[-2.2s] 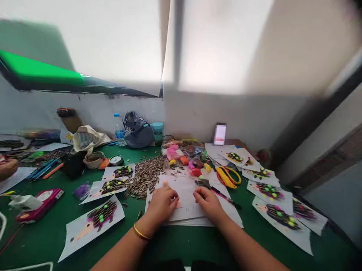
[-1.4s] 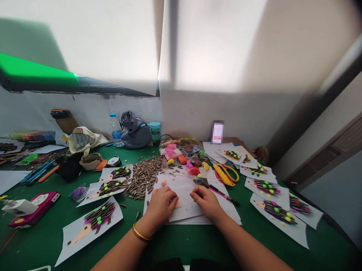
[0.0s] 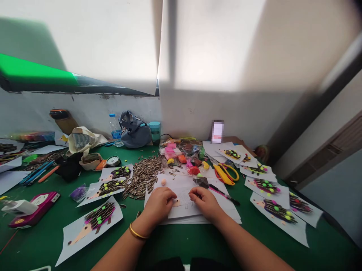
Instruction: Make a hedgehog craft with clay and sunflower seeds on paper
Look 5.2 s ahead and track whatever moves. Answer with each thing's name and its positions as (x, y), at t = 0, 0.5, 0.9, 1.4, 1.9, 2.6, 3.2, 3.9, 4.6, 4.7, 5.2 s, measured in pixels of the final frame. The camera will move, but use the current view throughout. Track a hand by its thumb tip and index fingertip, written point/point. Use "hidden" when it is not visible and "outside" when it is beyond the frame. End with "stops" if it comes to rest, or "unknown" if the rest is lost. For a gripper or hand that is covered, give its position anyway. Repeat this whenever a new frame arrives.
small bag of black clay: (202, 181) (202, 181) (202, 181) (202, 181) (201, 182) (189, 190) (190, 188) (207, 181) (207, 184) (207, 184) (211, 184)
left hand: (171, 199)/(177, 199) (174, 202)/(179, 205) (170, 199)/(179, 196) (188, 201)/(187, 205) (179, 192)/(178, 200) (180, 189)/(182, 188) (180, 193)/(180, 183) (169, 195)/(173, 192) (164, 194)/(174, 190) (163, 198)/(173, 194) (164, 209)/(173, 208)
right hand: (191, 195)/(189, 197) (191, 195)/(189, 197) (192, 194)/(188, 190) (187, 202)/(186, 203) (205, 185)/(201, 176) (191, 194)/(188, 186) (194, 191)/(191, 183) (209, 183)/(209, 180) (212, 188)/(207, 177) (213, 188)/(206, 176) (202, 198)/(195, 196)

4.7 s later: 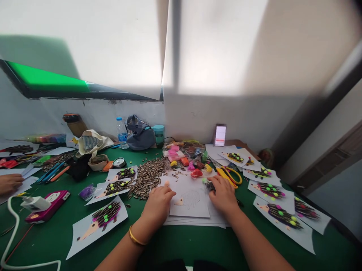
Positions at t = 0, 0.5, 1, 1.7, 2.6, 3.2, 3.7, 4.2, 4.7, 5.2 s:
paper sheet with hedgehog outline: (189, 202) (188, 202) (186, 205) (185, 200) (184, 196) stops
small bag of black clay: (209, 186) (213, 187) (213, 186) (216, 175) stops
pink sculpting tool: hidden hidden hidden (215, 186) (202, 197) (202, 204) (197, 207) stops
left hand: (166, 199)/(176, 195) (168, 210)/(176, 209) (170, 222)/(175, 211) (178, 230)/(181, 210) (187, 224)/(186, 210) stops
right hand: (216, 190)/(209, 179) (204, 200)/(198, 198) (216, 190)/(215, 182) (226, 195)/(221, 195) (199, 201)/(196, 193) (199, 205)/(194, 203) (197, 208)/(193, 208) stops

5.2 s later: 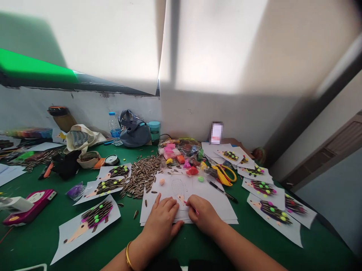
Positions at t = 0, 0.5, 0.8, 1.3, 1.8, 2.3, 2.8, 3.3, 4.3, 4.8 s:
pink sculpting tool: (193, 208) (193, 208) (193, 208) (193, 208) (193, 208) (193, 208) (194, 208) (198, 211) (210, 188) (210, 188)
right hand: (193, 209)/(189, 209) (193, 208)/(188, 208) (193, 208)/(188, 208) (194, 210)/(188, 209) (194, 210)/(189, 209) (193, 209)/(188, 209) (194, 209)/(189, 208) (194, 208)/(188, 205) (193, 173)/(190, 169) (206, 148)/(201, 146)

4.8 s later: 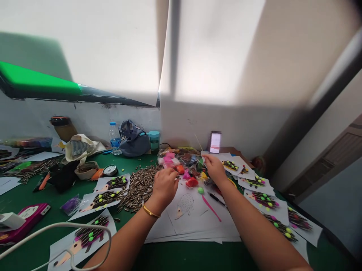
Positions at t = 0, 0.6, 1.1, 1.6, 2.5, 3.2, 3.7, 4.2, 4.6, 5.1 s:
small bag of red clay: (192, 182) (188, 180) (183, 190) (184, 194) (184, 196) (189, 181) (192, 184) stops
left hand: (178, 180)/(180, 175) (177, 191)/(180, 189) (178, 193)/(182, 186) (177, 195)/(183, 193) (181, 193)/(181, 196) (177, 191)/(176, 196) (181, 203)/(179, 212) (185, 223)/(186, 221) (186, 231)/(188, 224) (180, 247)/(187, 230)
right hand: (206, 159)/(202, 157) (192, 182)/(188, 178) (188, 193)/(182, 188) (189, 196)/(183, 193) (187, 199)/(182, 196) (192, 182)/(190, 177) (204, 210)/(195, 204) (201, 212)/(193, 207) (198, 222)/(189, 219) (199, 225)/(192, 225)

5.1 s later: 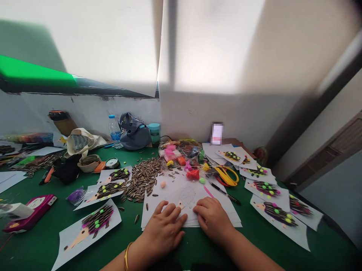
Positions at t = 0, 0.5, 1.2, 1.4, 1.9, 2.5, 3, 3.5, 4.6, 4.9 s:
left hand: (182, 233)/(188, 217) (176, 210)/(184, 203) (177, 221)/(180, 195) stops
right hand: (200, 213)/(193, 213) (199, 213)/(191, 211) (195, 220)/(185, 215) (196, 219)/(185, 215) (199, 214)/(190, 213) (199, 220)/(186, 215) (198, 216)/(186, 209) (199, 216)/(190, 214) (197, 220)/(183, 213) (197, 221)/(183, 214)

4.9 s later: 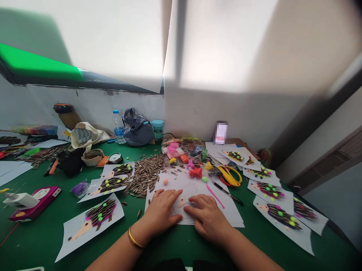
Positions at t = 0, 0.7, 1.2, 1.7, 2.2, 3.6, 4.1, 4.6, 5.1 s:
pink sculpting tool: (215, 196) (215, 196) (215, 196) (215, 196) (208, 188) (193, 213) (192, 213) (192, 212) (199, 204)
right hand: (199, 219)/(185, 211) (200, 216)/(187, 210) (200, 216)/(186, 206) (200, 219)/(186, 213) (206, 202)/(199, 198) (201, 212)/(196, 214) (200, 213)/(196, 216) (200, 214)/(195, 216) (208, 206)/(202, 205)

